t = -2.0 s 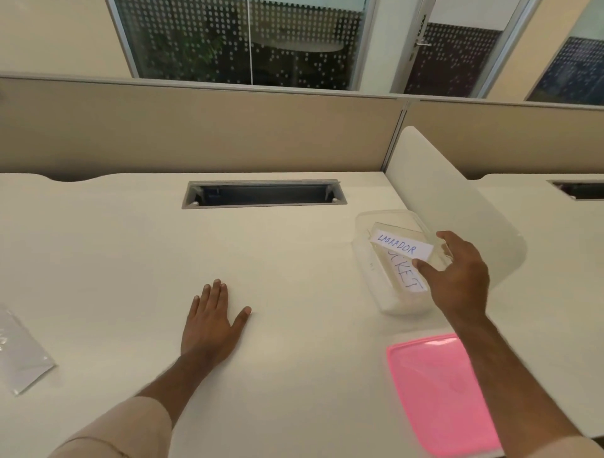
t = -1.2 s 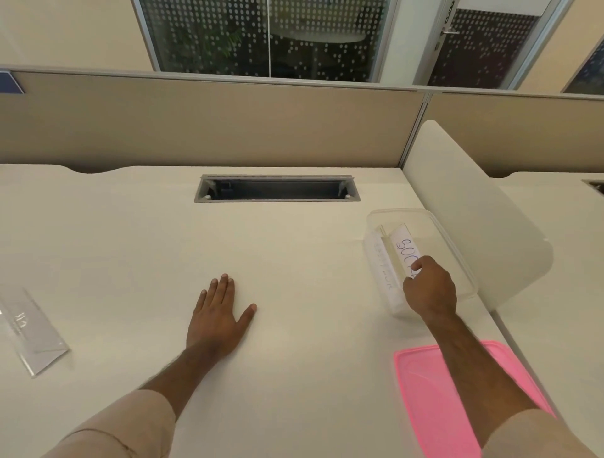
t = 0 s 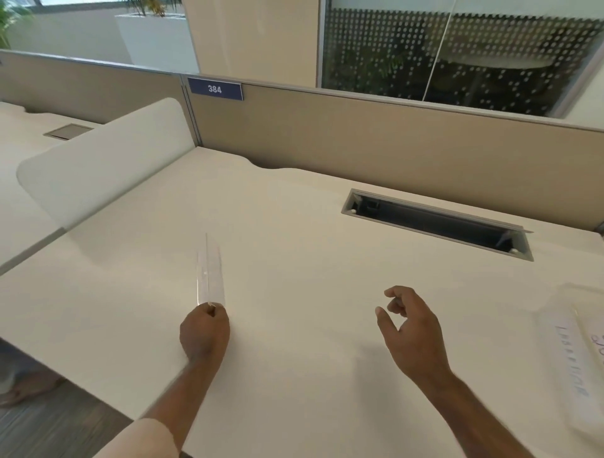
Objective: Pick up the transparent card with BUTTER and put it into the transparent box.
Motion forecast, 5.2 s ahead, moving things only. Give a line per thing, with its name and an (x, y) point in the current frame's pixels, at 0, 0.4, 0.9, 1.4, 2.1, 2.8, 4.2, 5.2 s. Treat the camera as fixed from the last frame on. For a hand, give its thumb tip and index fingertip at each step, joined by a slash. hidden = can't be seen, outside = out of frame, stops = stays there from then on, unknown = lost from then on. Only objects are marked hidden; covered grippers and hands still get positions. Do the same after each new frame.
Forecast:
transparent card labeled BUTTER: (210, 272) (269, 269) (335, 303) (379, 320) (462, 329) (535, 343) outside outside
left hand: (213, 309)/(218, 324) (251, 300)/(257, 309) (278, 308)/(273, 318) (310, 286)/(313, 308) (362, 292)/(372, 292) (396, 290)/(410, 292) (442, 331)/(415, 298) (436, 353)/(406, 311)
right hand: (379, 311)/(385, 299) (371, 305)/(373, 290) (385, 320)/(384, 285) (426, 331)/(428, 311) (514, 330)/(513, 306) (583, 337)/(572, 314) outside outside

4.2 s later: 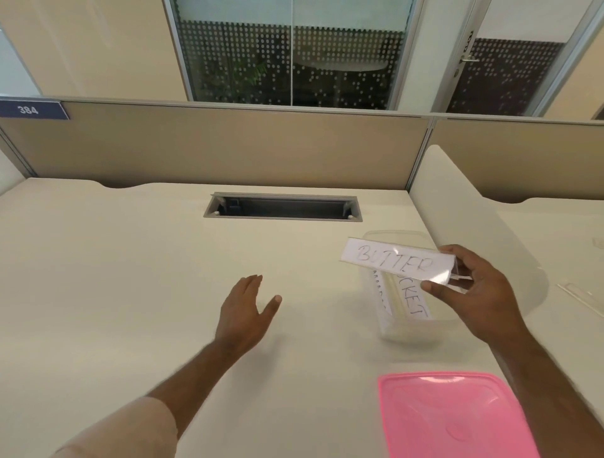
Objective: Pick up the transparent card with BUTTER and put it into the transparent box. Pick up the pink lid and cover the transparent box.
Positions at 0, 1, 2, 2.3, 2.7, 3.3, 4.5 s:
transparent card labeled BUTTER: (398, 262) (413, 272) (422, 282) (422, 282) (422, 282) (422, 282) hidden
pink plastic lid: (457, 425) (457, 425) (456, 435) (429, 427) (361, 332) (325, 269) (425, 278)
left hand: (275, 295)/(257, 275) (283, 316)/(259, 290) (300, 330)/(284, 306) (303, 322)/(288, 304) (294, 285)/(283, 275) (299, 266)/(309, 268) (381, 266)/(378, 253)
right hand: (423, 287)/(437, 250) (416, 310)/(438, 285) (439, 370)/(427, 362) (414, 360)/(407, 357) (383, 302)/(380, 297) (319, 302)/(319, 299) (451, 274)/(450, 269)

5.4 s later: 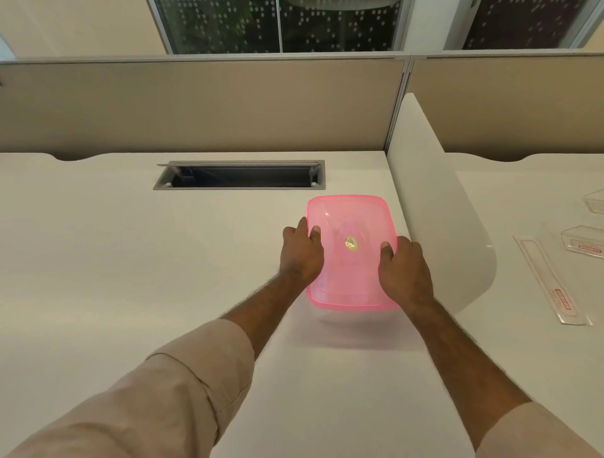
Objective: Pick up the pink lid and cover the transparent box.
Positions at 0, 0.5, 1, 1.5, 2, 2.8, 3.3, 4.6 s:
left hand: (312, 225)/(306, 222) (310, 226)/(307, 218) (310, 230)/(314, 225) (321, 189)/(302, 202) (312, 193)/(314, 208) (313, 199)/(313, 208) (313, 198)/(313, 209) (305, 249)/(305, 272)
right hand: (388, 242)/(395, 246) (370, 198)/(388, 216) (374, 190)/(381, 214) (382, 193)/(386, 207) (377, 192)/(385, 214) (373, 196)/(379, 215) (395, 247)/(395, 281) (397, 245)/(396, 272)

